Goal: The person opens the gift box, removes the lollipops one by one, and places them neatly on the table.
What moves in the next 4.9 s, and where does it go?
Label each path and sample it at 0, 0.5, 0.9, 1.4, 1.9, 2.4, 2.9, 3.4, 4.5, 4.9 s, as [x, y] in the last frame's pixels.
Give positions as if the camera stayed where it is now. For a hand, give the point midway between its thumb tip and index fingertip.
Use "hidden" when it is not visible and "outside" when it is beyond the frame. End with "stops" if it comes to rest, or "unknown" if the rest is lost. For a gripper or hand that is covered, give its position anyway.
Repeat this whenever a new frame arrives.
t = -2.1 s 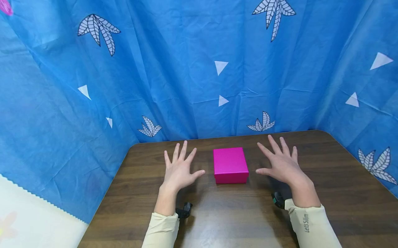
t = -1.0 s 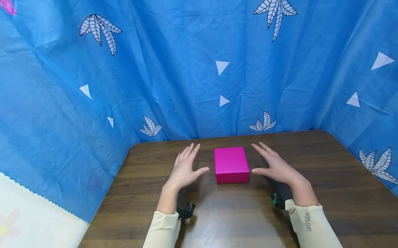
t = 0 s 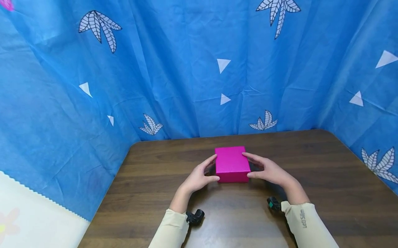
pink gift box lid: [232, 161] [232, 160] [232, 160] [232, 158] [232, 153] [233, 152] [234, 149] stops
left hand: [219, 166] [219, 167] [218, 166] [218, 164] [218, 159] [218, 158] [217, 156] [217, 154] stops

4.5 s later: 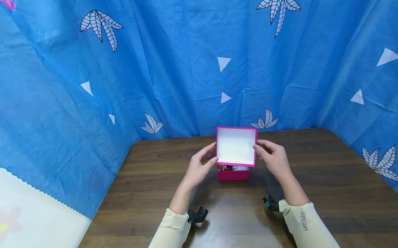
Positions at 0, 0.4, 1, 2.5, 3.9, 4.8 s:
pink gift box lid: [236, 146] [235, 147] [231, 145] [213, 145] [186, 157] [187, 166]
left hand: [217, 151] [218, 149] [213, 146] [195, 142] [169, 150] [172, 160]
right hand: [254, 144] [254, 143] [250, 142] [228, 151] [198, 164] [200, 172]

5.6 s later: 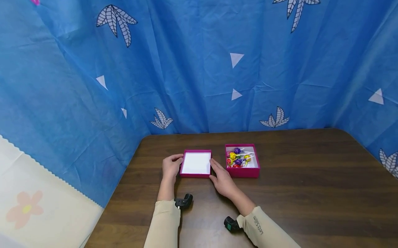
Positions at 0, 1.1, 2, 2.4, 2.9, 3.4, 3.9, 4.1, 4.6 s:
left hand: [181, 158] [183, 142] [226, 154] [230, 160] stops
right hand: [209, 169] [208, 164] [237, 143] [241, 144] [243, 147] [245, 150] [240, 150] stops

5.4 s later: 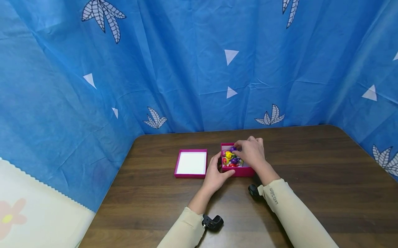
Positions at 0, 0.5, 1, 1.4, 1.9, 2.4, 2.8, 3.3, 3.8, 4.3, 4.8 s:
purple lollipop: [233, 149] [234, 149] [234, 150] [235, 146] [245, 142] [254, 143] [260, 146] [263, 148] stops
right hand: [234, 150] [234, 151] [234, 150] [236, 147] [246, 143] [253, 141] [260, 144] [265, 146] stops

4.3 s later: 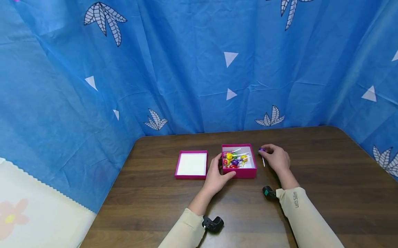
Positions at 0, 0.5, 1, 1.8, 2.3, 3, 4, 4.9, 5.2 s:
right hand: [263, 150] [263, 150] [264, 149] [265, 142] [245, 144] [231, 154] stops

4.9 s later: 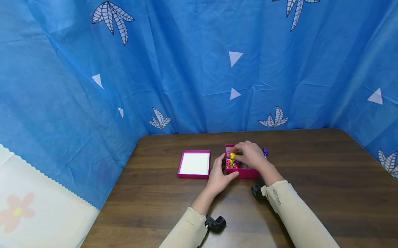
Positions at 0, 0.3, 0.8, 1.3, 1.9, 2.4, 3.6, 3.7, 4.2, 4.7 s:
yellow lollipop: [233, 156] [233, 156] [234, 150] [246, 139] [268, 140] [273, 148] [275, 153] stops
right hand: [232, 156] [233, 156] [233, 150] [246, 139] [269, 138] [275, 144] [277, 149] stops

